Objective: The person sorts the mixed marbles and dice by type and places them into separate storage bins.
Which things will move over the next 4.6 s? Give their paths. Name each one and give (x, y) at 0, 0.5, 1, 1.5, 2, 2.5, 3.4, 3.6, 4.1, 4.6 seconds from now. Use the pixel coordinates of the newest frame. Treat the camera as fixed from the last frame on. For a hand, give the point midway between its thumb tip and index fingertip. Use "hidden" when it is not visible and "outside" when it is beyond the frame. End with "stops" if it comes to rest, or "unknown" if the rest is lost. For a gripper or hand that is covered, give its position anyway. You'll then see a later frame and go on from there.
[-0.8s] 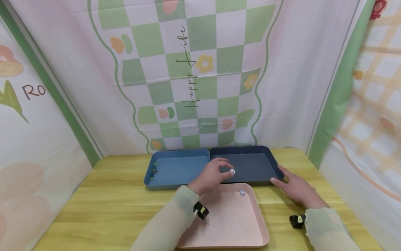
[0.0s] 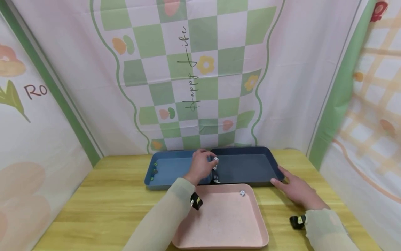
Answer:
small white die: (216, 160) (216, 161) (218, 174) stops
left hand: (225, 160) (225, 161) (224, 158) (228, 160) (244, 172) (252, 193) (249, 195) (249, 197) stops

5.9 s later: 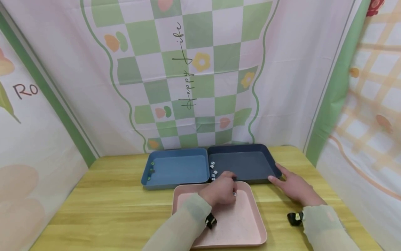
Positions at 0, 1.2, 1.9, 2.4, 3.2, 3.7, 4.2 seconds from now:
small white die: (235, 194) (238, 189) (220, 155) (217, 152) (223, 165) stops
left hand: (241, 195) (247, 189) (230, 155) (227, 152) (224, 147) (219, 149) (209, 156)

